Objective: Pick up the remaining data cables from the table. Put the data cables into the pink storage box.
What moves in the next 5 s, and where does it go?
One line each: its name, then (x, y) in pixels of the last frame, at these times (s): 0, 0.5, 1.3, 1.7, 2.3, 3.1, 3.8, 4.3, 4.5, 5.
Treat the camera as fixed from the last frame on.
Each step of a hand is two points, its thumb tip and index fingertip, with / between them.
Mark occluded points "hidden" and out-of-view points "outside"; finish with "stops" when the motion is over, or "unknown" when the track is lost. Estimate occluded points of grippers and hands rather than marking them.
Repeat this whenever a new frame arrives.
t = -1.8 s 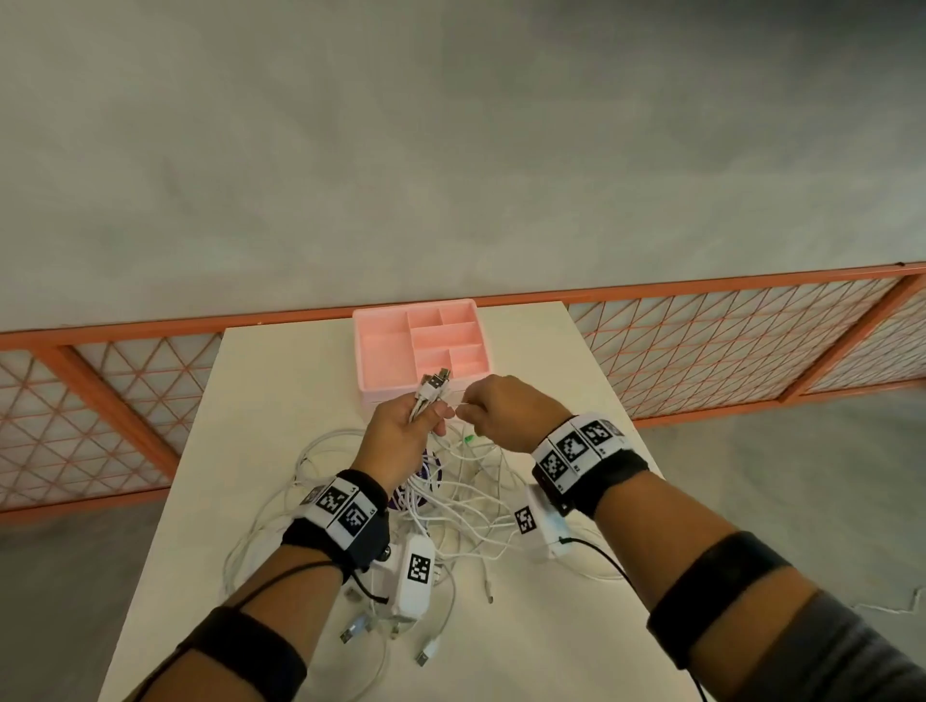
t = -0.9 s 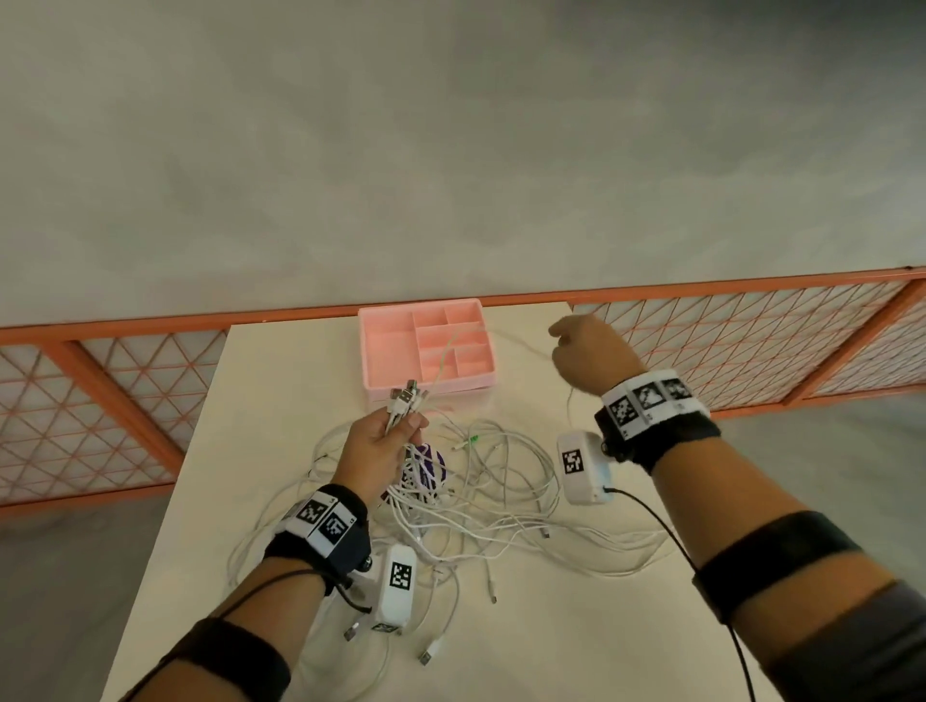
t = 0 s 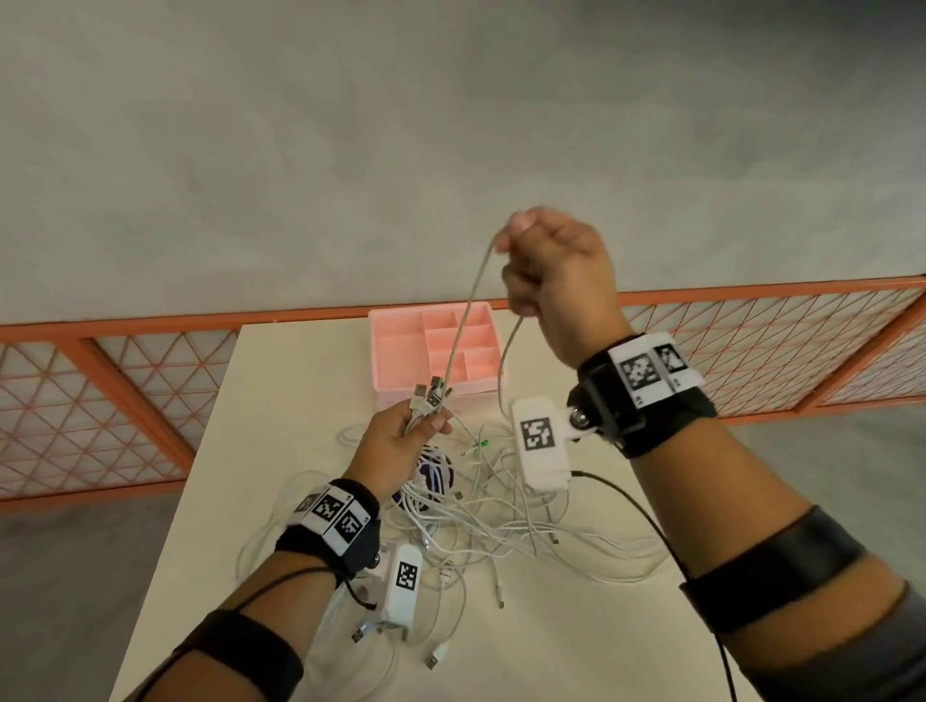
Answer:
bunch of white data cables: (427, 463) (422, 463) (434, 462) (425, 460) (437, 464) (444, 457) (458, 456) (452, 464) (454, 465) (468, 458)
left hand: (437, 412)/(446, 421) (426, 414)/(432, 420) (443, 414)/(444, 428) (421, 399)/(427, 408) (446, 402)/(445, 414) (452, 424)/(447, 426) (464, 458)/(457, 442) (444, 446)/(446, 441) (450, 444)/(447, 446) (469, 447)/(464, 449)
right hand: (515, 221)/(511, 249) (563, 304)/(575, 293) (461, 335)/(451, 351) (504, 423)/(501, 434) (496, 461)/(507, 471) (500, 428)/(500, 433) (491, 430)/(487, 432) (534, 455)/(520, 471) (507, 445)/(509, 458) (478, 418)/(484, 425)

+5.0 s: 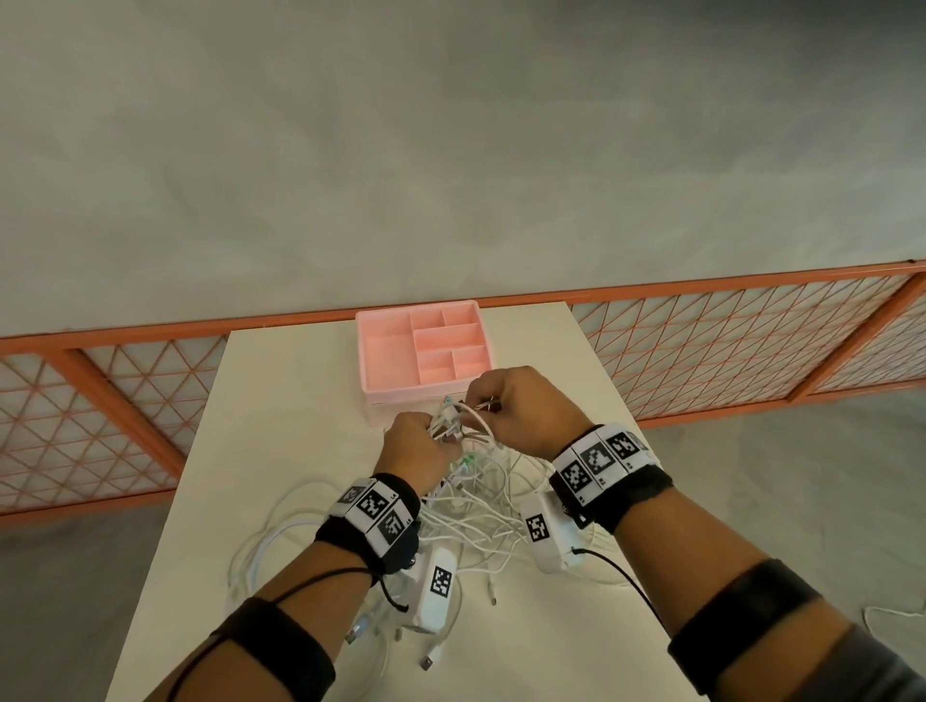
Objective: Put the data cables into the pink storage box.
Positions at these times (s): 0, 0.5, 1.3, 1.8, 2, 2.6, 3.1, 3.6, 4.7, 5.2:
bunch of white data cables: (454, 456) (422, 469) (394, 461) (423, 426) (440, 448) (427, 451) (411, 471) (433, 450) (400, 465) (431, 442)
left hand: (456, 445)/(451, 448) (415, 454)/(413, 455) (381, 380)/(384, 394) (420, 338)/(441, 348) (441, 371)/(456, 380) (422, 370)/(437, 385) (412, 416)/(423, 429) (444, 387)/(447, 404) (389, 393)/(407, 399) (420, 353)/(416, 367)
right hand: (462, 416)/(468, 423) (653, 237)/(647, 245) (540, 378)/(564, 387) (504, 359)/(520, 365) (493, 347)/(511, 353) (480, 350)/(490, 376) (710, 229)/(688, 244) (476, 381)/(475, 391) (709, 278)/(683, 277) (704, 420)/(685, 427)

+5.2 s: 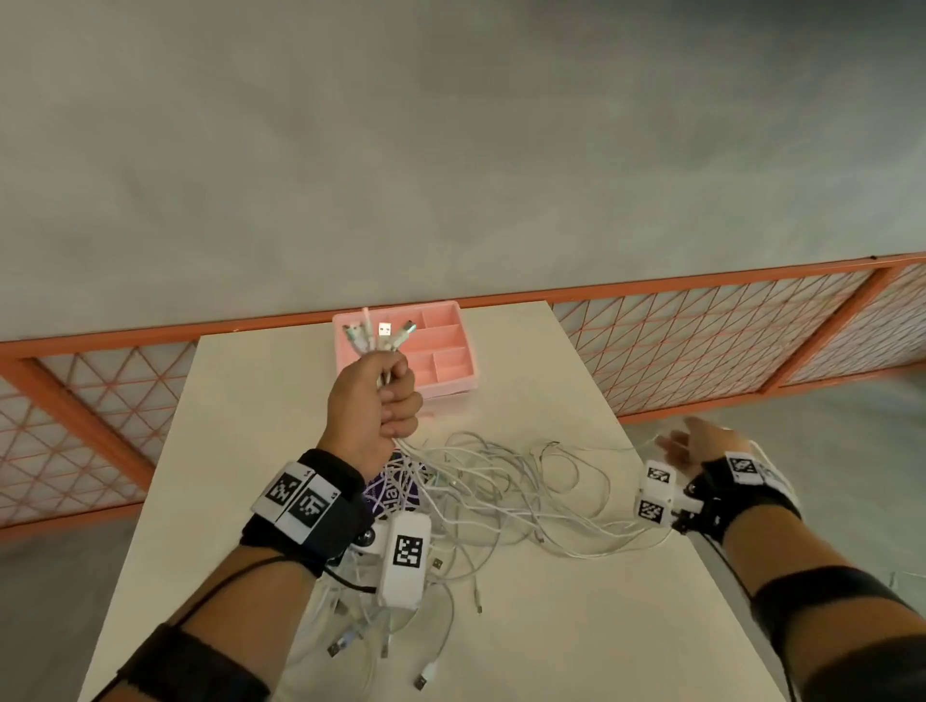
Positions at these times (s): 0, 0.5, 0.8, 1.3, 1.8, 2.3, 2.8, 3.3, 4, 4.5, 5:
bunch of white data cables: (412, 452) (415, 435) (398, 440) (429, 505) (433, 493) (414, 478) (429, 498) (404, 442) (420, 441) (403, 469) (408, 502)
left hand: (399, 359)/(395, 374) (364, 331)/(379, 350) (262, 327)/(274, 341) (363, 389)/(380, 405) (430, 425)/(440, 447) (430, 447)/(434, 469) (435, 459)/(450, 467) (399, 399)/(400, 401) (410, 437)/(433, 431) (380, 412)/(392, 419) (317, 409)/(309, 424)
right hand: (686, 419)/(667, 426) (423, 472)/(449, 492) (537, 503)/(557, 523) (675, 491)/(686, 501) (470, 418)/(470, 408) (425, 416)/(393, 404) (436, 421)/(411, 418) (400, 470)/(412, 482) (421, 464)/(426, 495) (412, 493)/(429, 500) (615, 503)/(629, 517)

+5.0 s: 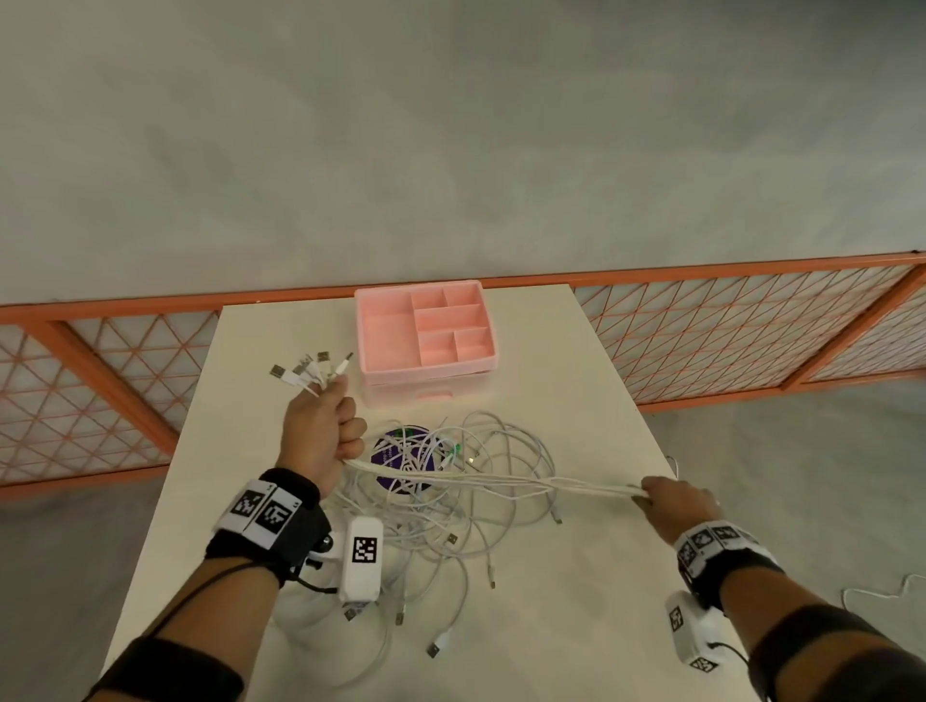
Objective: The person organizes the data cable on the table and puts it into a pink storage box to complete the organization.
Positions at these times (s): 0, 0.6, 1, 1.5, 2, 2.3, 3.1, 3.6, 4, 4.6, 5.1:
bunch of white data cables: (427, 478) (388, 558) (350, 591) (346, 592) (373, 496) (401, 482) (405, 463) (387, 457) (399, 471) (398, 481) (394, 505)
single white data cable: (464, 593) (464, 593) (448, 621) (465, 603) (461, 383) (459, 377) (411, 417) (454, 481) (445, 409) (465, 371) (467, 325)
left hand: (342, 381)/(334, 396) (370, 441)/(359, 473) (336, 468)/(324, 503) (339, 466)/(326, 502) (360, 389)/(367, 423) (396, 403)/(392, 416) (395, 394)/(406, 408) (337, 370)/(344, 390) (382, 370)/(396, 396) (389, 387)/(399, 410) (386, 406)/(395, 429)
right hand: (632, 490)/(646, 504) (500, 516)/(510, 506) (416, 572)/(429, 570) (451, 563)/(442, 566) (474, 380)/(458, 375) (467, 378)/(469, 364) (415, 422)/(400, 408) (461, 476)/(467, 489) (452, 402)/(439, 402) (489, 380)/(466, 367) (499, 327)/(482, 331)

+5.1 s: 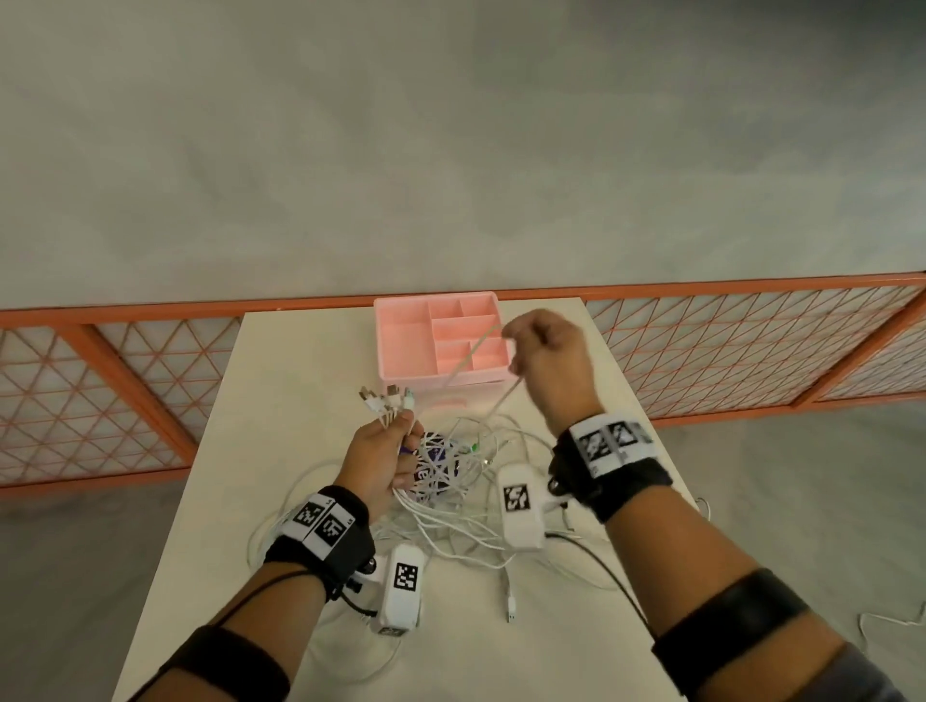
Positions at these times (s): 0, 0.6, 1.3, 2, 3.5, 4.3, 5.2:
bunch of white data cables: (414, 507) (424, 489) (427, 485) (418, 521) (420, 500) (427, 483) (445, 438)
single white data cable: (489, 333) (453, 394) (456, 403) (607, 296) (547, 291) (550, 336) hidden
left hand: (407, 410)/(416, 432) (428, 391)/(437, 418) (426, 386)/(428, 413) (408, 418)/(415, 449) (402, 400)/(405, 425) (390, 377)/(409, 399) (423, 345)/(437, 366)
right hand: (519, 335)/(504, 339) (454, 385)/(454, 401) (464, 407)/(462, 371) (672, 272)/(650, 275) (581, 302)/(564, 307) (585, 345)/(571, 356) (418, 467)/(437, 478)

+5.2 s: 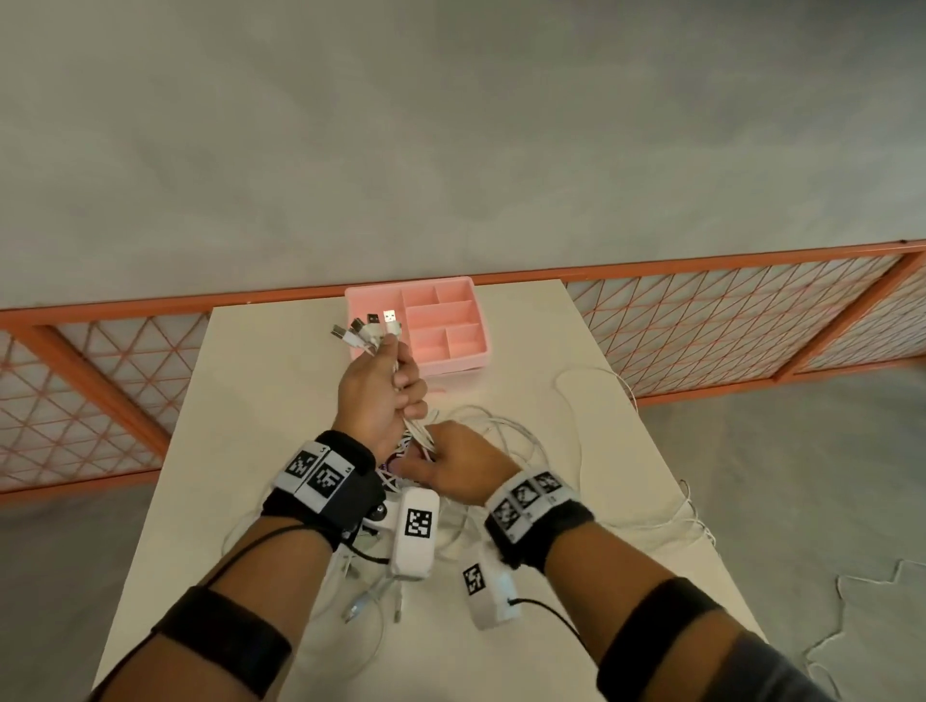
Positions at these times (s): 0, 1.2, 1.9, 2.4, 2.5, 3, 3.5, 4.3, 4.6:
bunch of white data cables: (415, 431) (412, 518) (406, 485) (428, 498) (428, 501) (423, 501) (393, 461) (426, 528) (411, 546)
left hand: (389, 337)/(404, 358) (399, 411)/(406, 436) (423, 455)/(427, 469) (448, 461)/(448, 469) (447, 463)/(443, 480) (434, 447)/(436, 474) (341, 377)/(357, 395) (377, 436)/(385, 455) (366, 448)/(374, 467)
right hand: (389, 463)/(409, 473) (607, 524)/(598, 498) (409, 400)/(393, 409) (437, 410)/(419, 418) (438, 420)/(428, 427) (413, 403)/(429, 428) (409, 500)/(431, 516) (608, 506)/(604, 508) (573, 564)/(588, 535)

